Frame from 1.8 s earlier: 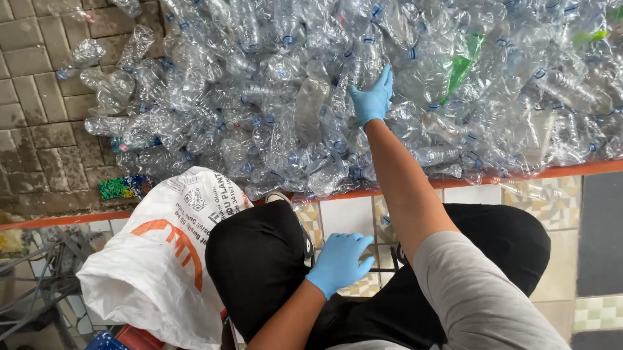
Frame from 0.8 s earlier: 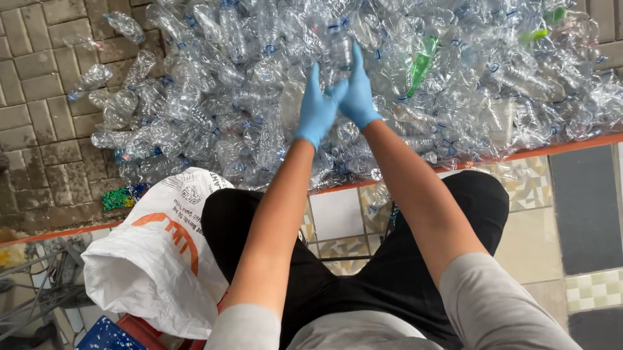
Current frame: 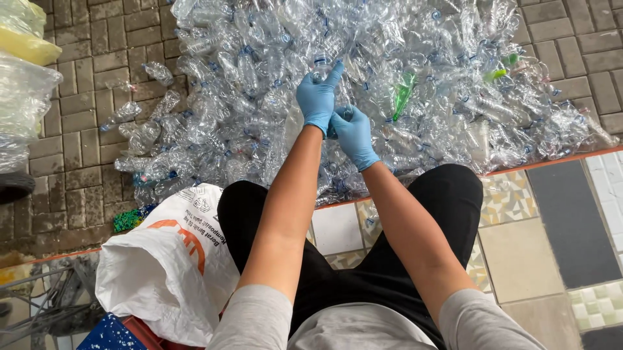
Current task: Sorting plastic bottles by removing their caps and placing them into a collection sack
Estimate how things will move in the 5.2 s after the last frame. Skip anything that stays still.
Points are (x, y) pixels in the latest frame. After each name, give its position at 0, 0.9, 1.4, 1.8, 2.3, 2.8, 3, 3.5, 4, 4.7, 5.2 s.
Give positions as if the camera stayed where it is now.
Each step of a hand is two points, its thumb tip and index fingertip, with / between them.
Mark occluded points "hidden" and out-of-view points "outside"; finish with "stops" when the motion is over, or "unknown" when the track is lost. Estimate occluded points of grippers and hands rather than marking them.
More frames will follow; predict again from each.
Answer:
clear plastic bottle with blue neck ring: (331, 95) (339, 93) (338, 89) (337, 90) (338, 90) (344, 91) (342, 91) (340, 89) (338, 90) (327, 95) (330, 101)
left hand: (339, 65)/(333, 74) (343, 65)/(346, 56) (352, 56)/(343, 63) (351, 55)/(339, 70) (352, 54)/(340, 70) (343, 57)/(357, 57) (347, 63)/(358, 52) (348, 56)/(349, 54) (345, 63)/(341, 72) (334, 66)/(327, 70) (341, 70)/(333, 79)
right hand: (332, 115)/(333, 118) (340, 112)/(341, 111) (328, 124)/(342, 97) (335, 116)/(338, 109) (339, 115)/(341, 110) (346, 118)/(340, 112) (346, 118)/(341, 111) (342, 114)/(340, 109) (332, 115)/(338, 120) (335, 126)/(334, 99) (325, 137)/(322, 133)

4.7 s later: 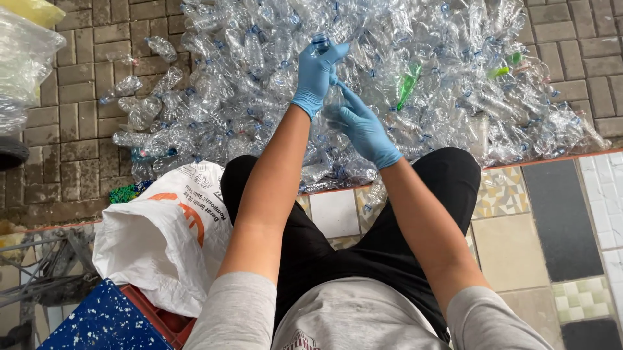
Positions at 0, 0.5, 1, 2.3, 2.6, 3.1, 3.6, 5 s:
clear plastic bottle with blue neck ring: (331, 82) (333, 88) (335, 85) (334, 80) (329, 80) (251, 105) (148, 208) (170, 243)
left hand: (343, 47)/(335, 52) (349, 53)/(340, 62) (345, 52)/(340, 54) (336, 46)/(339, 53) (330, 46)/(329, 53) (221, 69)/(232, 76) (87, 222)/(107, 218) (148, 238)/(160, 234)
right hand: (340, 110)/(340, 84) (328, 121)/(325, 118) (331, 107)/(340, 111) (340, 97)/(343, 83) (333, 95)/(339, 91) (274, 128)/(264, 102) (177, 212)/(156, 195) (181, 241)/(163, 225)

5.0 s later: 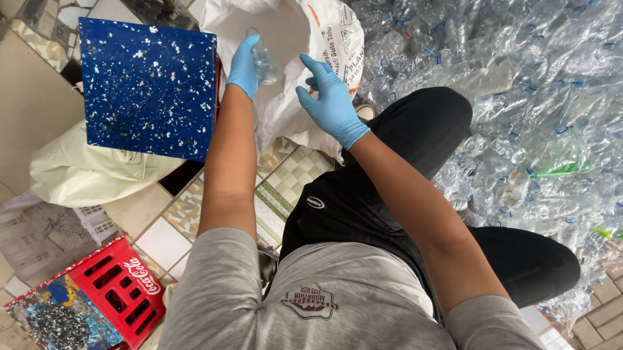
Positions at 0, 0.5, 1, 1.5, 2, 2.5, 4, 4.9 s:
clear plastic bottle with blue neck ring: (263, 62) (252, 42) hidden hidden hidden hidden hidden hidden
clear plastic bottle with brown residue: hidden hidden hidden hidden (509, 151) (518, 146) (618, 153) (622, 148)
left hand: (252, 35)/(261, 42) (246, 13)/(250, 22) outside (485, 25)/(505, 10) (501, 74)/(509, 66) (503, 78)/(509, 71) outside outside
right hand: (301, 91)/(303, 57) (323, 80)/(328, 40) (468, 61)/(482, 35) (518, 124)/(527, 116) (500, 158)/(515, 147) (508, 154)/(517, 148) (553, 159)/(573, 153) (546, 159)/(564, 161)

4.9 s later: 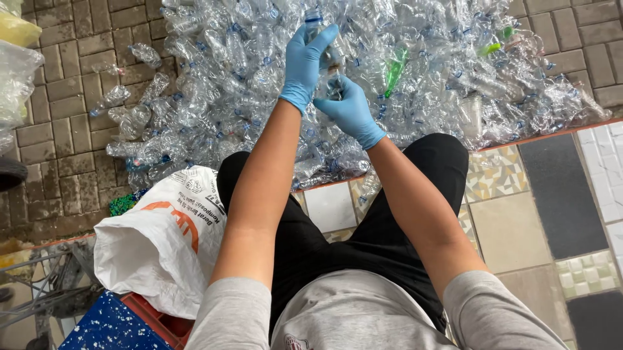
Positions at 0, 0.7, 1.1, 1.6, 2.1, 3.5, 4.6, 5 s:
clear plastic bottle with brown residue: (325, 58) (324, 58) (327, 58) (328, 61) (328, 59) (333, 78) (327, 76) (332, 82)
left hand: (332, 33)/(325, 35) (338, 27)/(341, 35) (338, 28)/(335, 39) (336, 30)/(331, 42) (332, 23)/(329, 24) (339, 39)/(337, 45) (329, 37)/(334, 43) (329, 44)/(334, 32)
right hand: (320, 102)/(326, 92) (319, 107)/(320, 80) (320, 95)/(327, 88) (334, 84)/(336, 81) (331, 78)/(334, 55) (334, 105)/(332, 104) (318, 98)/(327, 100) (335, 97)/(327, 109)

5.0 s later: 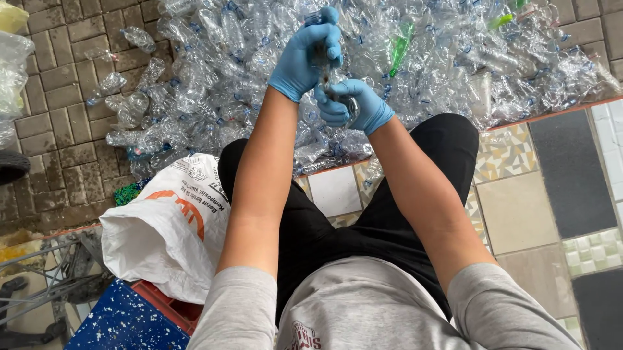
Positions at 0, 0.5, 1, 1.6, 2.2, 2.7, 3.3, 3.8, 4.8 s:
clear plastic bottle with brown residue: (331, 70) (329, 51) (328, 38) (327, 48) (322, 48) (320, 42) (315, 51) (291, 45) (270, 48)
left hand: (327, 29)/(331, 15) (333, 22)/(334, 16) (342, 10)/(344, 3) (327, 19)/(329, 15) (316, 10)/(315, 10) outside/(317, 9) outside/(310, 16) outside/(280, 10) (235, 5)/(253, 22)
right hand: (334, 86)/(326, 99) (319, 82)/(321, 79) (325, 69)/(330, 70) (321, 71)/(326, 69) (322, 62)/(333, 51) (321, 62)/(330, 59) (315, 65)/(320, 66) (296, 73)/(298, 54) (275, 61)/(292, 76)

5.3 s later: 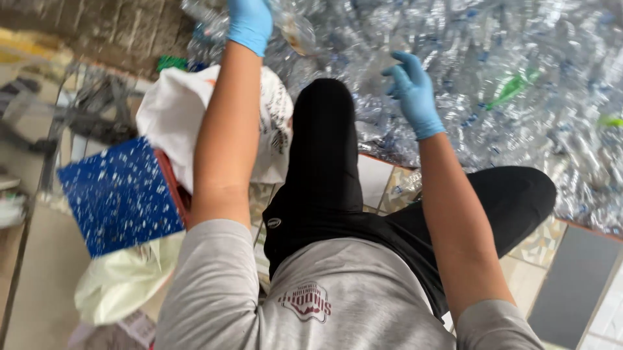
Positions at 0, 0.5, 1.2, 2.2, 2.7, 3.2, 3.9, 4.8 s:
clear plastic bottle with brown residue: (274, 67) (152, 96) hidden hidden hidden hidden hidden hidden
crumpled clear plastic bottle: hidden hidden (387, 106) (381, 94) (387, 90) (414, 53) (447, 68) (442, 59)
right hand: (393, 68)/(393, 53) (387, 97)/(380, 90) (393, 135)/(388, 131) (378, 102)/(387, 99) (398, 94)/(398, 89) (429, 72)/(436, 51) (434, 97)/(479, 65) (427, 92)/(437, 88)

